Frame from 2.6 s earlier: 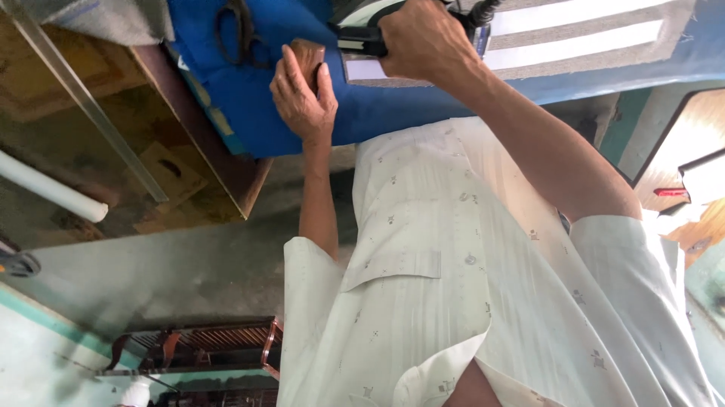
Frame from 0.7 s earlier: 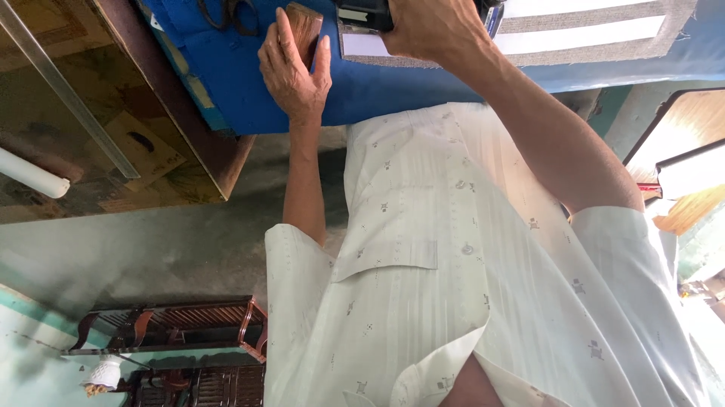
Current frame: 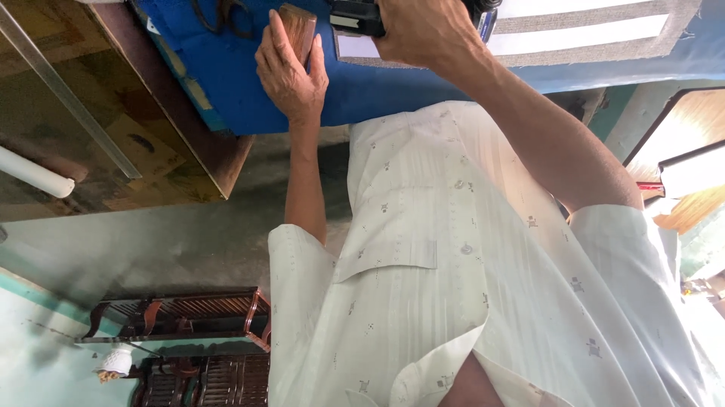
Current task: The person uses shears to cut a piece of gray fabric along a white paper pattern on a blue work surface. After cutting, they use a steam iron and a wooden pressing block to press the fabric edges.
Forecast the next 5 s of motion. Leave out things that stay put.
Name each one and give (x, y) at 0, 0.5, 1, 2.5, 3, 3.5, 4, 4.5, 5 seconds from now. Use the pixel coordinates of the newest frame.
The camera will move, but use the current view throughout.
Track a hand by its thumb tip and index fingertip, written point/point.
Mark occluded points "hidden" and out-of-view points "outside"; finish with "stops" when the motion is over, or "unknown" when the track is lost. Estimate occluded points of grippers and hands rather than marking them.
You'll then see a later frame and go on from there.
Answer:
steam iron: hidden (405, 7) (406, 1) (567, 27) (549, 14) (513, 21) (517, 13) (507, 17) (504, 18)
wooden pressing block: (294, 32) (294, 30) (291, 27) outside outside outside outside outside outside
left hand: (318, 37)/(273, 19) (316, 34)/(272, 13) (312, 30)/(269, 8) (443, 24)/outside outside outside outside outside outside

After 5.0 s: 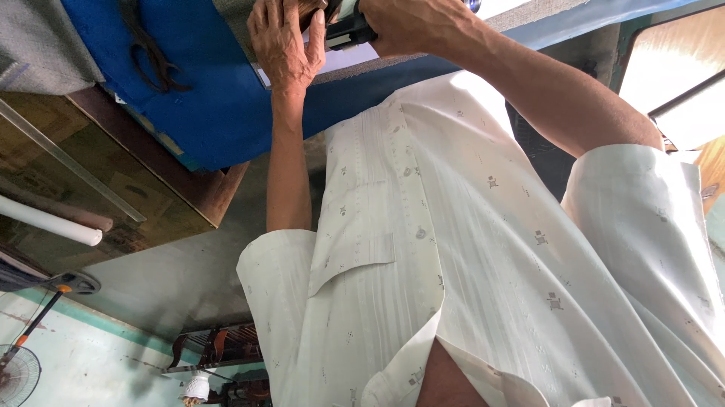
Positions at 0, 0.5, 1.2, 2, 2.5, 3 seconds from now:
wooden pressing block: (299, 11) (297, 12) (299, 9) (294, 5) (243, 29) hidden
left hand: (319, 13)/outside (320, 14)/outside (320, 15)/outside (318, 15)/outside (271, 13)/outside unknown
right hand: (375, 39)/(376, 18) (374, 37)/(378, 17) (377, 34)/(383, 22) (374, 32)/(384, 29) (375, 38)/(391, 29) (392, 39)/(401, 32)

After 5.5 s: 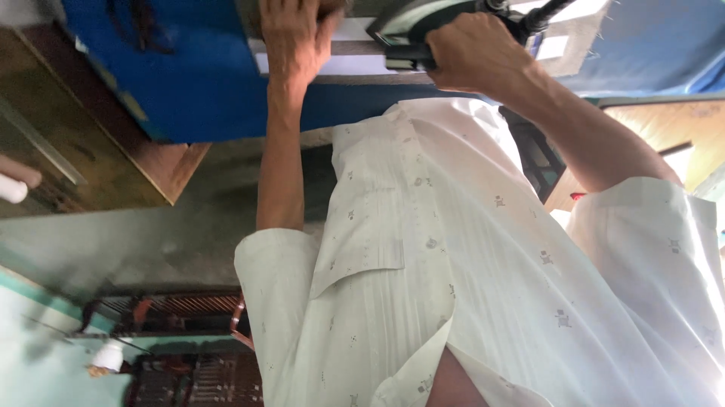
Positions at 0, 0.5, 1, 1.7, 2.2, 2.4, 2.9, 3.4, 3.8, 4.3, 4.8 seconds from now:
steam iron: (455, 32) (579, 18) (543, 15) (535, 16) (536, 8) (532, 9) (526, 14) (521, 15) (522, 17) (500, 16) (537, 11)
wooden pressing block: (313, 11) (405, 27) outside outside outside outside outside outside outside outside outside
left hand: (354, 15)/outside (432, 45)/outside (415, 1)/outside outside (422, 1)/outside outside (420, 0)/outside (420, 0)/outside outside outside outside
right hand: (435, 64)/(445, 55) (539, 29)/(558, 2) (510, 40)/(529, 38) (503, 35)/(521, 35) (500, 25)/(518, 26) (503, 26)/(517, 30) (505, 29)/(515, 34) (499, 32)/(506, 30) (494, 33)/(508, 32) (483, 33)/(497, 33) (541, 27)/(520, 9)

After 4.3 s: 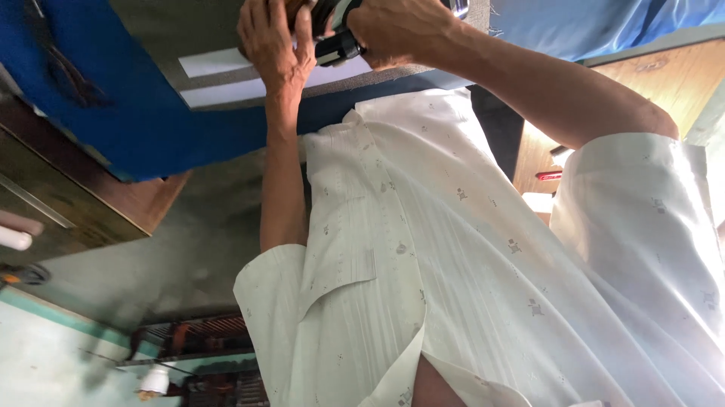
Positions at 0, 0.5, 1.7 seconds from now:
steam iron: (379, 20) (429, 5) outside
wooden pressing block: (285, 18) (332, 2) outside
left hand: (307, 11)/outside (352, 3)/outside (229, 105)/(207, 88)
right hand: (370, 38)/(380, 37) (437, 20)/(414, 7) (408, 23)/outside

